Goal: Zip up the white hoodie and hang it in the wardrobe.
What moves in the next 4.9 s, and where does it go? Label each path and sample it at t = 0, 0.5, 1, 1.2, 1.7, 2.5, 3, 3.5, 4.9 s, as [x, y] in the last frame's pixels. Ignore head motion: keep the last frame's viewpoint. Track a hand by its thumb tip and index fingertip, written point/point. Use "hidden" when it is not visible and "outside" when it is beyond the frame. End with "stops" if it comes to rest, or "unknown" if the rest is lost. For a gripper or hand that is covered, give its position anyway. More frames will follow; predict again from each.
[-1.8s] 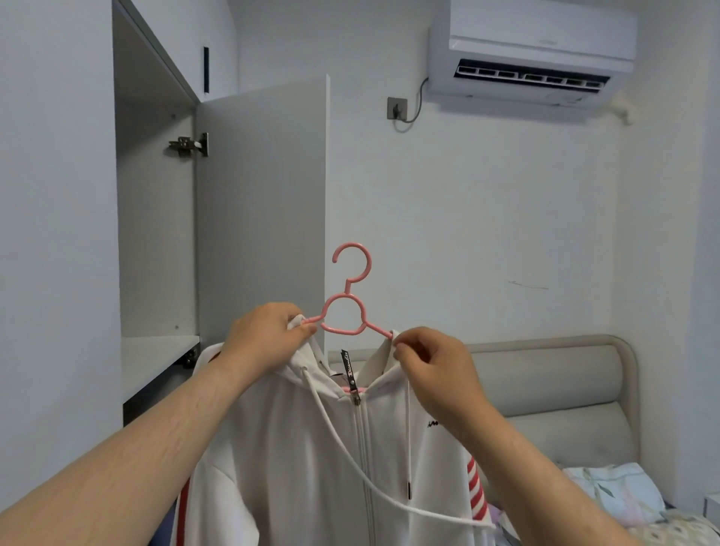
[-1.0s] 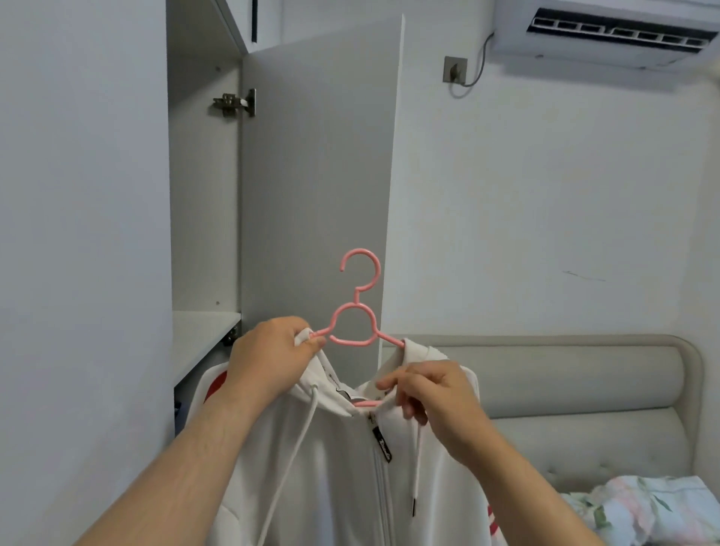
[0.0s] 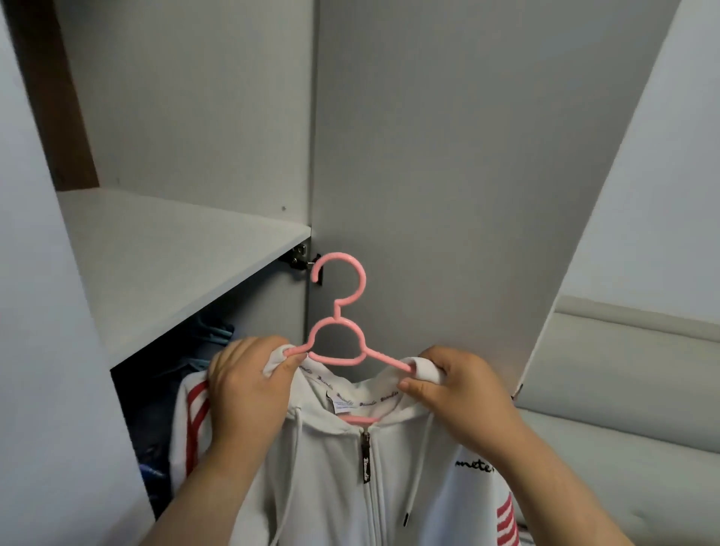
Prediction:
white zip hoodie: [354, 467] [307, 473] [270, 463] [262, 477] [265, 512] [251, 479] [228, 447] [199, 389] [201, 373]
pink plastic hanger: [338, 334] [291, 377] [257, 402] [253, 426] [260, 463] [272, 428] [240, 388] [208, 322] [205, 312]
blue wire hanger: hidden hidden [90, 431] [90, 431] [90, 431] [101, 462] [70, 441] stops
left hand: [298, 352]/[290, 360] [259, 390]/[255, 397] [234, 430]/[227, 423] [236, 458]/[233, 460] [242, 491]/[236, 510] [227, 424]/[210, 409] [176, 362]/[153, 357] [136, 318]/[108, 311] [115, 320]/[110, 314]
right hand: [399, 385]/[418, 384] [347, 410]/[348, 386] [312, 436]/[310, 414] [311, 453]/[321, 438] [325, 494]/[337, 482] [324, 442]/[327, 447] [294, 401]/[295, 403] [259, 347]/[265, 349] [240, 333]/[247, 321]

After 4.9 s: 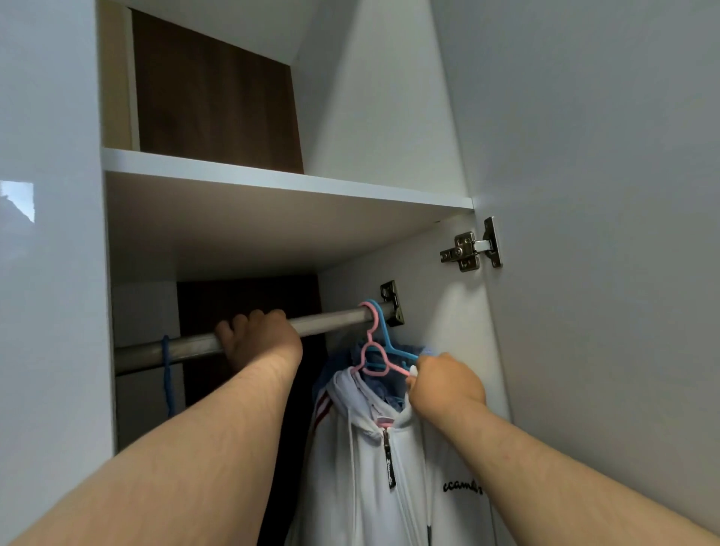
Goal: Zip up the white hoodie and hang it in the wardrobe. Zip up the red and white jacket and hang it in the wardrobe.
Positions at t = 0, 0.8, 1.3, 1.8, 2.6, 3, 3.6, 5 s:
white zip hoodie: [382, 462] [376, 474] [389, 501] outside outside outside outside hidden
pink plastic hanger: [375, 353] [361, 358] [359, 356] [359, 356] [359, 356] [359, 356] [359, 356] hidden
left hand: [277, 324]/[278, 325] [282, 335]/[278, 322] [356, 406]/[320, 372] outside/[349, 533] outside outside unknown
right hand: [410, 376]/[421, 365] [387, 379]/[406, 367] [449, 445]/[440, 418] [424, 535]/[408, 476] outside outside unknown

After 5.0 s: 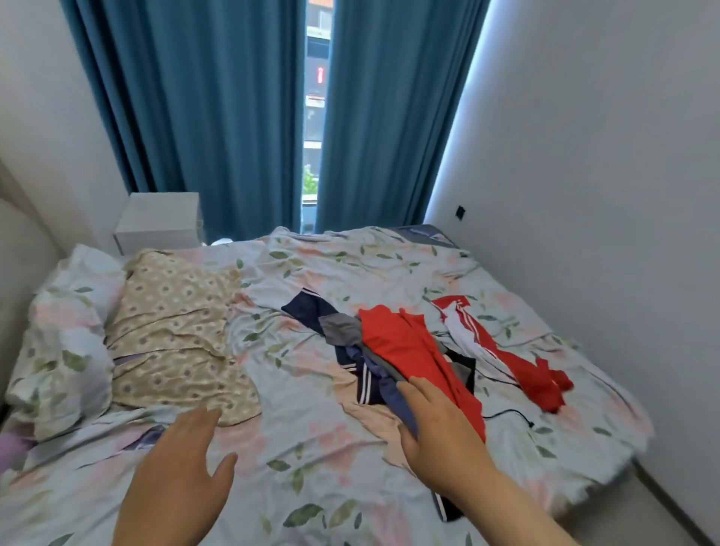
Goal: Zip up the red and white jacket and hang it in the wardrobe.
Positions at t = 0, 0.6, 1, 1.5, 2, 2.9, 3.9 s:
red and white jacket: [495, 349] [495, 349] [495, 349] [495, 349] [495, 349] [495, 349] [520, 389]
left hand: [239, 444]/[221, 397] [406, 427]/[398, 373] [509, 420]/[510, 376] [566, 378]/[568, 348] [539, 345]/[534, 325] [563, 353]/[541, 348] [513, 365]/[500, 368]
right hand: [398, 420]/[397, 377] [575, 463]/[580, 417] [699, 472]/[699, 435] [719, 416]/[718, 387] [653, 362]/[648, 342] [588, 347]/[575, 337] [552, 410]/[556, 406]

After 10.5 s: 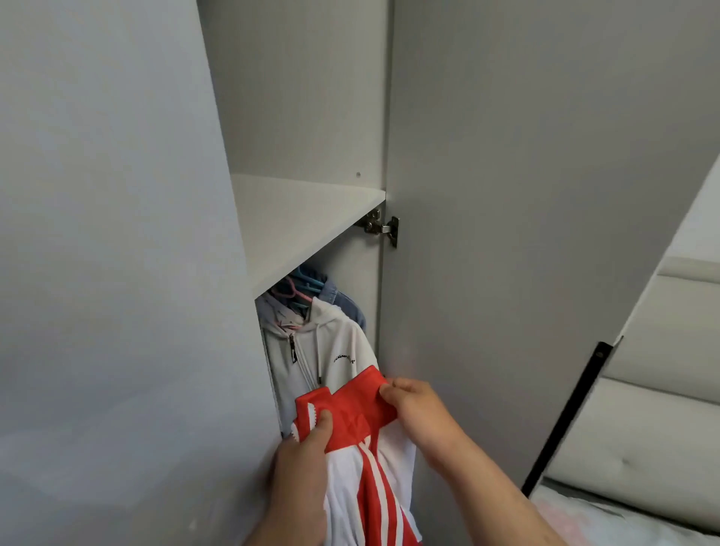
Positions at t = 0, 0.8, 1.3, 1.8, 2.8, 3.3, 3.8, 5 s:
blue wire hanger: hidden [217, 368] [217, 368] [200, 388] [250, 334] [327, 328] [370, 384] outside
red and white jacket: [362, 462] [347, 440] [342, 460] [338, 478] [360, 456] [371, 445] [408, 522] outside
right hand: [385, 393]/[385, 409] [285, 368]/[278, 371] [244, 385]/[246, 392] [203, 429]/[212, 421] [271, 348]/[273, 359] [371, 355]/[364, 362] [431, 451]/[418, 462] outside

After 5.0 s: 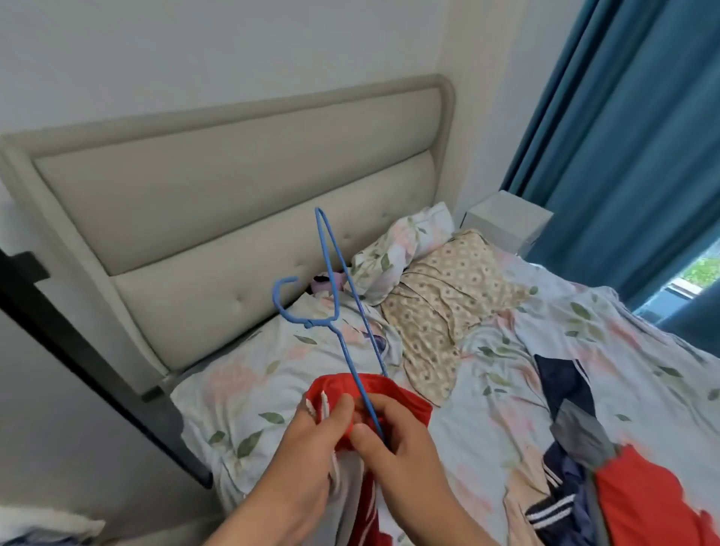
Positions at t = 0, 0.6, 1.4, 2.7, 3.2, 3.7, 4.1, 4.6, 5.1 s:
blue wire hanger: [347, 326] [473, 292] outside [635, 463] [627, 457] [567, 449] [520, 435] [521, 444] [522, 426]
red and white jacket: [354, 462] [388, 382] [508, 427] [531, 427] [516, 448] [515, 439] [509, 434] [499, 444] [510, 450]
left hand: [352, 399]/[357, 390] [378, 336]/[396, 322] [466, 307]/[493, 299] [515, 357]/[515, 359] [510, 388]/[496, 379] [489, 369]/[488, 373] [504, 397]/[505, 384] [472, 440]/[481, 426] [496, 424]/[487, 420]
right hand: [347, 436]/[345, 405] [444, 368]/[437, 365] [705, 478]/[688, 461] [627, 506]/[618, 496] [666, 510]/[658, 487] [604, 495]/[589, 468] [545, 467]/[536, 464] [562, 467]/[559, 469] [625, 491]/[613, 489]

